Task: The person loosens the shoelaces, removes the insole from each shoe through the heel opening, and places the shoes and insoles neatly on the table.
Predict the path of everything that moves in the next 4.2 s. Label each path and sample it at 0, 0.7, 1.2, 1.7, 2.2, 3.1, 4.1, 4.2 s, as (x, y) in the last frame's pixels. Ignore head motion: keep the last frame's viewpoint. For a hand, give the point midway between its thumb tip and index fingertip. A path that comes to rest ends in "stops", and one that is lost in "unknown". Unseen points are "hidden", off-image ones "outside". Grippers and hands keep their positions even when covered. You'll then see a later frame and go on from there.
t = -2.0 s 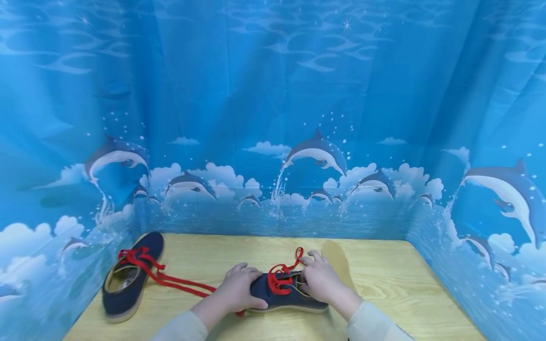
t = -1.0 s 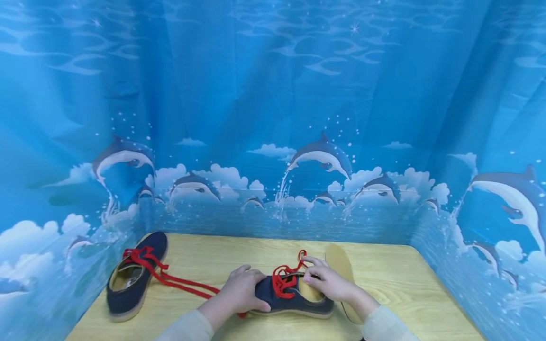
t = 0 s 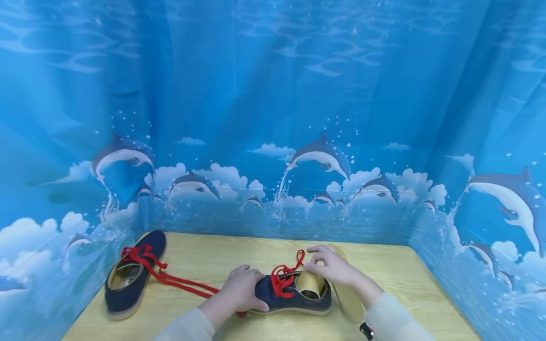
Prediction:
tan insole: (311, 281) (312, 280) (323, 276) (336, 279) (348, 277) (373, 265) (389, 264) (390, 265)
right hand: (308, 269) (315, 269) (326, 265) (343, 269) (356, 266) (385, 260) (406, 266) (406, 267)

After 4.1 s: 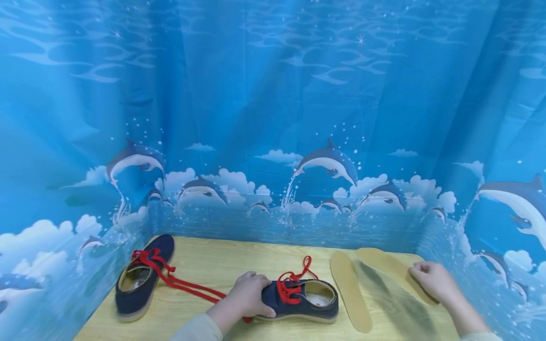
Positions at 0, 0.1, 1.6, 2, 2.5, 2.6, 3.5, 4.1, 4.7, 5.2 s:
tan insole: (398, 271) (398, 272) hidden hidden (395, 298) stops

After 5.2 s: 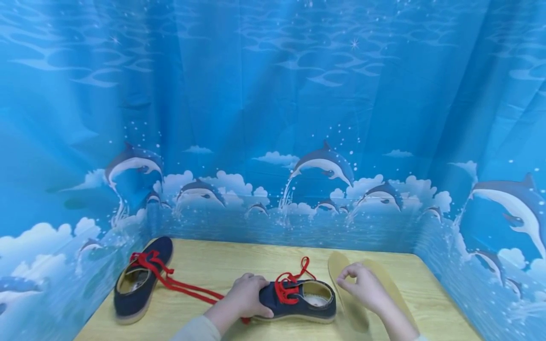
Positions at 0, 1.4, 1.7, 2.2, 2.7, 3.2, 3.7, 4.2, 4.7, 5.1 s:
left hand: (272, 299) (272, 292) (272, 289) (272, 287) (268, 280) (266, 275) (268, 268) stops
right hand: (338, 283) (332, 296) (331, 303) (329, 305) (325, 291) (321, 299) (317, 307) (315, 307) (308, 301) (304, 304)

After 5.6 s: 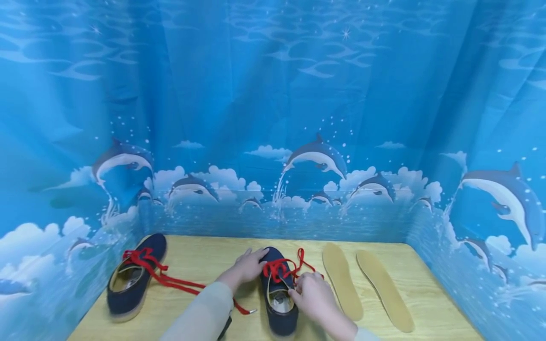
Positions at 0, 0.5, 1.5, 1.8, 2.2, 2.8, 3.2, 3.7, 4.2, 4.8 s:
navy shoe with red laces: (279, 288) (277, 288) (276, 289) (277, 289) (276, 289) (274, 288) (264, 288) (249, 285) (229, 283) (211, 281)
left hand: (268, 256) (268, 253) (276, 255) (285, 262) (295, 273) (286, 277) (275, 278) (258, 275) (239, 274) (219, 272)
right hand: (293, 295) (290, 293) (298, 288) (304, 282) (308, 279) (317, 267) (321, 264) (326, 263) (332, 261) (343, 261)

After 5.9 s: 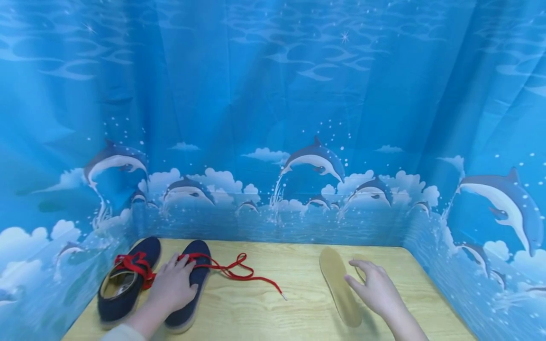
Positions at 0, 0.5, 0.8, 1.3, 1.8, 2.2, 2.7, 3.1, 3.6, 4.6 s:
navy shoe with red laces: (189, 286) (179, 284) (174, 282) stops
left hand: (195, 276) (185, 273) (182, 272) (187, 272) (191, 275) (200, 277) (214, 280) (224, 279) (237, 280) (256, 281)
right hand: (346, 269) (347, 271) (346, 271) (347, 270) (351, 270) (353, 271) (348, 273) (343, 272) (334, 272) (316, 277)

